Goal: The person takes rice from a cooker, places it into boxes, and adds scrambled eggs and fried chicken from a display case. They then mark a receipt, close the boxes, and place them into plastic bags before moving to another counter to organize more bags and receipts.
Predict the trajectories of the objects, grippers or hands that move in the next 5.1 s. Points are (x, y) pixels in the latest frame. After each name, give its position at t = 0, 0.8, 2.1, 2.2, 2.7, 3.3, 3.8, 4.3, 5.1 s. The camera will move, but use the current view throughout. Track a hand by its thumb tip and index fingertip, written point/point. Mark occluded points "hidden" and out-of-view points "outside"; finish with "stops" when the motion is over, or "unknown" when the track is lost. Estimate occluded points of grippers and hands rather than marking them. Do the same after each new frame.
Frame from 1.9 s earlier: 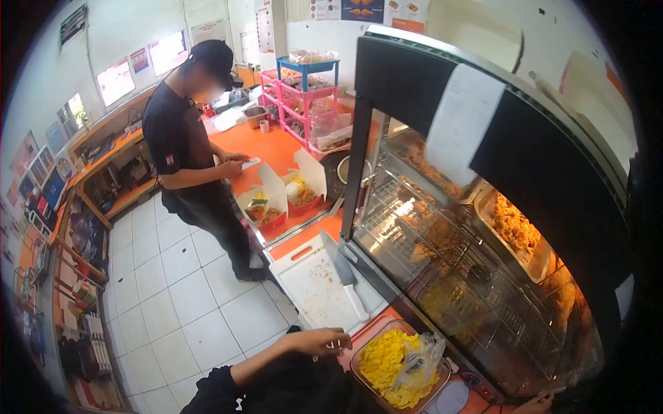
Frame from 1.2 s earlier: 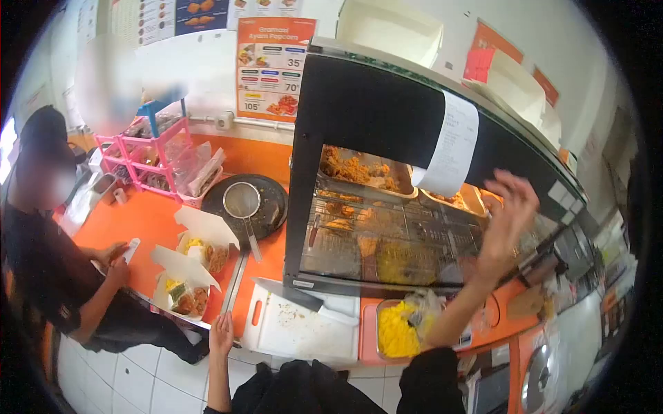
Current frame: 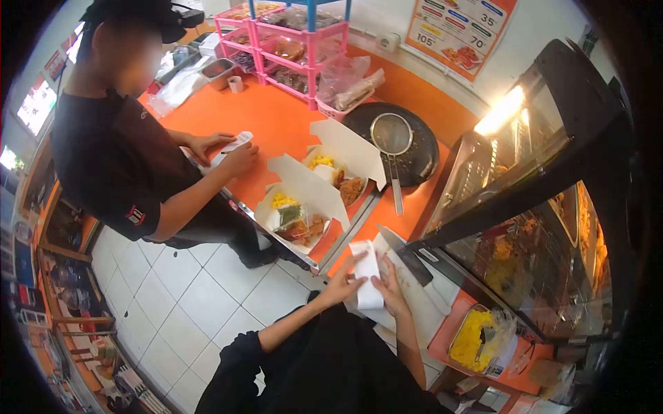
long white paper receipt: (367, 275) (352, 279) (364, 248) (362, 247) (351, 246) (344, 248) stops
black pen: hidden (270, 143) (396, 229) (384, 280) (367, 278) (358, 265) (371, 206) (367, 193) (360, 275)
left hand: (367, 280)/(367, 255) (356, 264)/(359, 246) (349, 269)/(354, 240) (347, 270)/(355, 241) (339, 276)/(346, 241) stops
right hand: (370, 282)/(383, 258) (320, 209)/(319, 198) (392, 228)/(388, 230) (374, 273)/(377, 271) (359, 267)/(361, 270) (343, 255)/(347, 257) (358, 210)/(357, 199) (359, 197)/(361, 180) (346, 272)/(349, 271)

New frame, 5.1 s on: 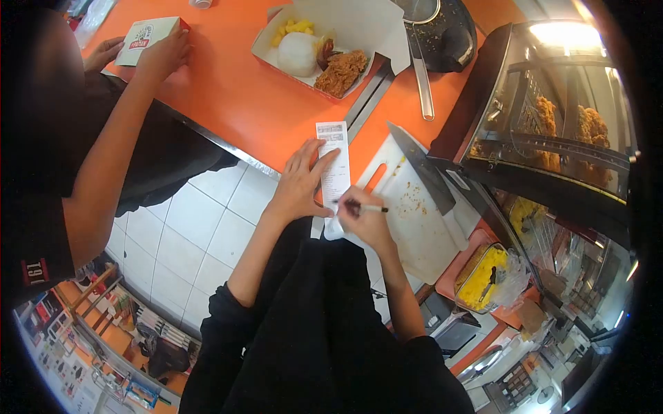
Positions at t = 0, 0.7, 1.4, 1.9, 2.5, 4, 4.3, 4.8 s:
long white paper receipt: (336, 178) (335, 178) (336, 179) (350, 160) stops
black pen: (364, 207) (362, 211) (353, 194) (356, 158) stops
large cardboard meal box: (319, 54) (319, 54) (319, 54) (307, 51) (310, 51) (292, 86) (286, 91) (288, 94)
left hand: (328, 210)/(338, 152) (327, 211)/(336, 151) (328, 212)/(338, 151) (337, 147)/(343, 115) (273, 19)/(269, 16) (254, 75)/(249, 73) (247, 89)/(245, 89) (228, 89)/(243, 94)
right hand: (343, 202)/(346, 201) (342, 203)/(346, 203) (351, 188)/(345, 176) (355, 43)/(347, 36) (369, 46)/(354, 28) (343, 70)/(345, 82) (334, 68)/(329, 76) (332, 60)/(329, 72)

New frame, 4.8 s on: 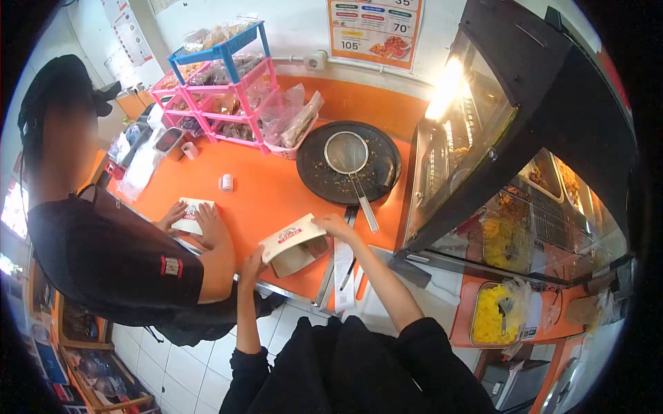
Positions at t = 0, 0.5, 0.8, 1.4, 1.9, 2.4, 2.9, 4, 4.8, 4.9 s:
long white paper receipt: (344, 277) (344, 277) (344, 277) (344, 277) (344, 277) (344, 277) (344, 277) (344, 277) (350, 303) (348, 296)
left hand: (259, 246)/(268, 249) (265, 251)/(269, 259) (273, 260)/(269, 262) (299, 273)/(298, 243) (293, 274)/(294, 242) (301, 276)/(297, 251) (308, 269)/(292, 242) (300, 274)/(281, 247) (328, 275)/(343, 279) (328, 269)/(330, 261)
right hand: (312, 219)/(314, 226) (314, 230)/(319, 231) (316, 230)/(318, 231) (304, 255)/(301, 255) (317, 246)/(322, 244) (321, 253)/(316, 241) (319, 259)/(283, 230) (301, 268)/(289, 230) (357, 328)/(356, 314) (355, 334)/(352, 320)

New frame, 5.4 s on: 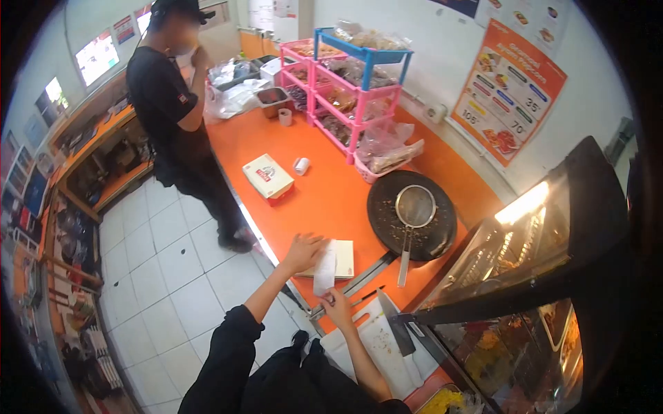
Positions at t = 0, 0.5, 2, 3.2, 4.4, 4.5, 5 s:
clear plastic bag: hidden hidden (232, 101) (232, 101) (231, 98) (228, 95) (188, 72)
left hand: (322, 252)/(326, 238) (264, 291)/(279, 277) (97, 230)/(106, 236) (154, 117)/(156, 118) (202, 109)/(206, 109) (202, 109)/(206, 111) (193, 63)/(193, 67)
right hand: (322, 300)/(325, 293) (315, 288)/(323, 257) (132, 261)/(138, 265) (216, 115)/(220, 112) (205, 92)/(206, 93) (198, 83)/(199, 85) (191, 60)/(191, 64)

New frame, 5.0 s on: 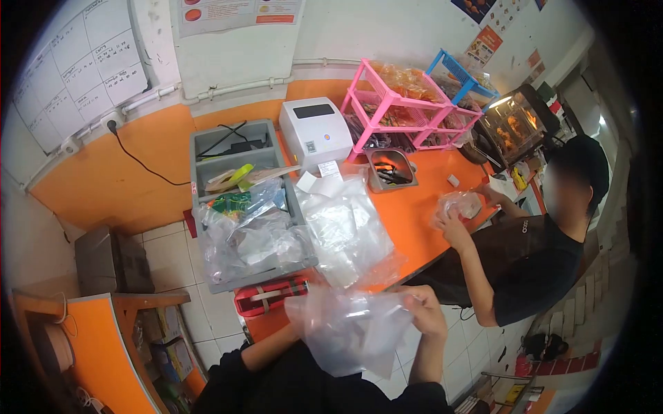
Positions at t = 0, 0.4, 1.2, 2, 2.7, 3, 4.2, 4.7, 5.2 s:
clear plastic bag: (350, 329) (300, 309) (259, 230) (250, 217) stops
left hand: (353, 310)/(382, 301) (278, 292)/(285, 281) (231, 196)/(231, 191) (333, 187)/(331, 184) (330, 194)/(328, 192) stops
right hand: (398, 300)/(390, 302) (340, 280)/(350, 299) (355, 197)/(350, 201) (341, 185)/(339, 175) (337, 188)/(334, 183) (337, 190)/(334, 184) (332, 189)/(335, 184) (332, 190)/(334, 184) (336, 187)/(339, 182)

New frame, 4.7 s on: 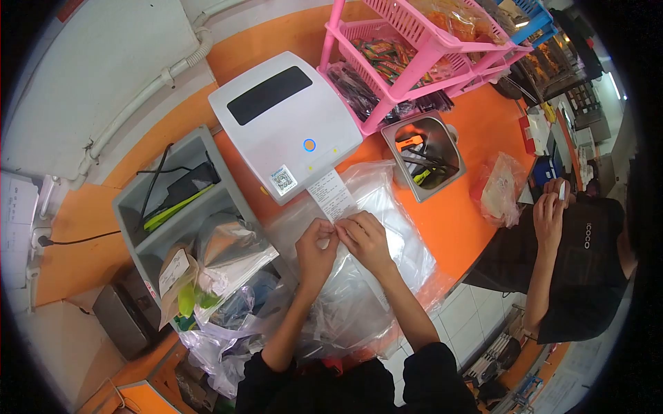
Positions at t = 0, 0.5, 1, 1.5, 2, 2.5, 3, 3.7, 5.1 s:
small white printed sticker: (337, 203) (331, 214) (313, 235) (307, 227) (309, 218) (319, 216) (319, 213) (322, 215) (318, 233)
small white printed sticker: (325, 185) (325, 185) (325, 185) (325, 185) (322, 185) (322, 185) (322, 184) (324, 183) (519, 214)
left hand: (336, 231)/(332, 229) (337, 231)/(332, 224) (324, 220)/(324, 222) (311, 227)/(307, 211) (310, 219)/(316, 205) (326, 217)/(322, 204) (324, 214)/(324, 203) (327, 214)/(327, 203) (315, 235)/(322, 226)
right hand: (340, 230)/(343, 223) (347, 226)/(350, 219) (399, 215)/(408, 213) (346, 224)/(345, 211) (331, 210)/(323, 200) (329, 204)/(323, 196) (331, 203)/(325, 195) (331, 199)/(327, 192) (521, 222)/(520, 217)

